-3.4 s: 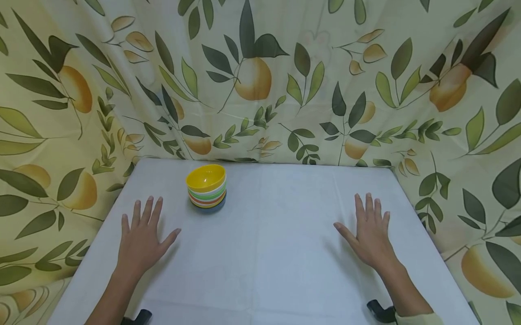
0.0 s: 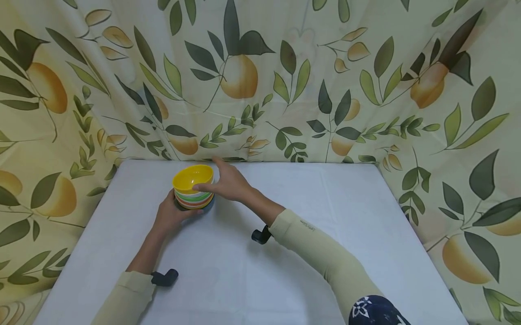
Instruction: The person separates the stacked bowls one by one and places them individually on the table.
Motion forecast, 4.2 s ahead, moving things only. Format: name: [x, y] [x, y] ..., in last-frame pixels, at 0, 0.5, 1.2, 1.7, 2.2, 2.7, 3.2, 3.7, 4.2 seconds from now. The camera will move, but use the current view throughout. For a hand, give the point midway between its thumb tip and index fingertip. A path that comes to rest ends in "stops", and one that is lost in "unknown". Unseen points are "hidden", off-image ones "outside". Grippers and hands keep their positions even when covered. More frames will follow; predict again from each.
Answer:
yellow bowl: [193, 179] [193, 178] [193, 177] [193, 174] [210, 160] [236, 169] [237, 190] stops
right hand: [214, 170] [207, 177] [205, 179] [207, 174] [223, 161] [250, 169] [251, 189] [253, 193] [254, 193]

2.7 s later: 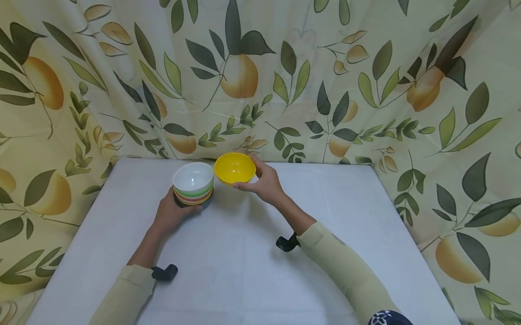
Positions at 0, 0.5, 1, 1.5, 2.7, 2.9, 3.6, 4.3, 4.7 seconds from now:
yellow bowl: [234, 169] [236, 189] stops
white bowl: [193, 178] [193, 178] [193, 178] [193, 178] [195, 176] [195, 175] [193, 175] [197, 163] [215, 166]
right hand: [249, 168] [249, 188] [251, 192] [251, 192] [207, 178] [206, 180] [207, 177] [212, 165] [229, 168]

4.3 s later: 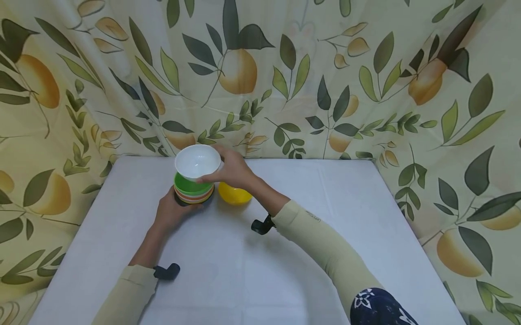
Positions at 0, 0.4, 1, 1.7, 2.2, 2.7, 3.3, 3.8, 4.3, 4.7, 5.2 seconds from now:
white bowl: [197, 162] [216, 164] [256, 171] [273, 185] [274, 190] stops
green bowl: [192, 185] [192, 185] [192, 185] [192, 185] [192, 185] [192, 185] [192, 185] [192, 185] [200, 177] stops
right hand: [212, 163] [229, 166] [267, 173] [284, 186] [287, 191] [288, 190] [284, 176] [239, 175] [210, 180] [209, 179] [210, 176]

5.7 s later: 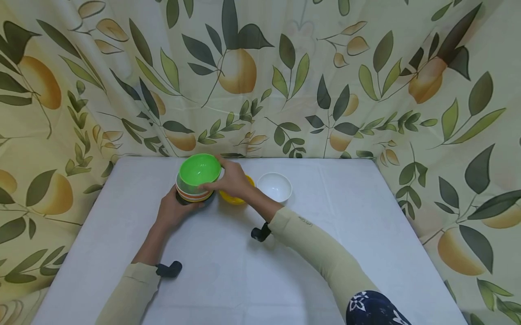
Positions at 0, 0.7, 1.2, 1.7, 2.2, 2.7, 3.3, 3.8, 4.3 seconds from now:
green bowl: [199, 170] [223, 166] [254, 166] [287, 169] [309, 177] [310, 189] stops
right hand: [218, 169] [239, 166] [269, 167] [302, 170] [323, 178] [324, 190] [326, 192] [327, 187] [272, 172]

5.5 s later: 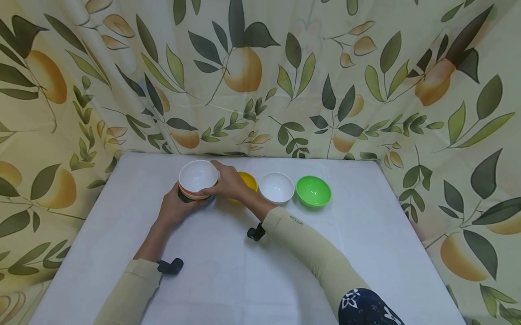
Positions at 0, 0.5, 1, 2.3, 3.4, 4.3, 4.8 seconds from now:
white bowl: [199, 176] [193, 183] [193, 225] [191, 234] stops
orange bowl: [195, 194] [195, 194] [195, 194] [195, 194] [196, 179] [225, 199] [235, 221]
right hand: [213, 176] [209, 183] [210, 222] [212, 182] [211, 180] [240, 197] [248, 219]

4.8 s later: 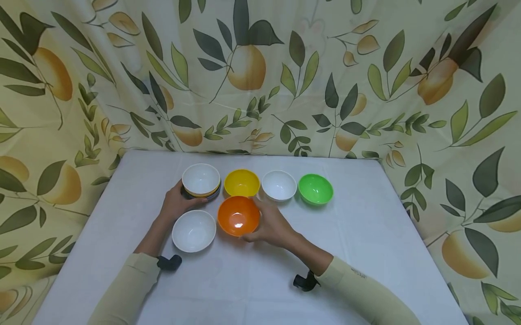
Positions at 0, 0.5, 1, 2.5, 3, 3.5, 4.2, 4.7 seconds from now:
white bowl: [201, 179] [201, 179] [201, 179] [201, 179] [200, 179] [201, 178] [203, 174] [213, 175]
right hand: [250, 216] [254, 225] [256, 226] [218, 175] [214, 182] [213, 182] [212, 176] [224, 176]

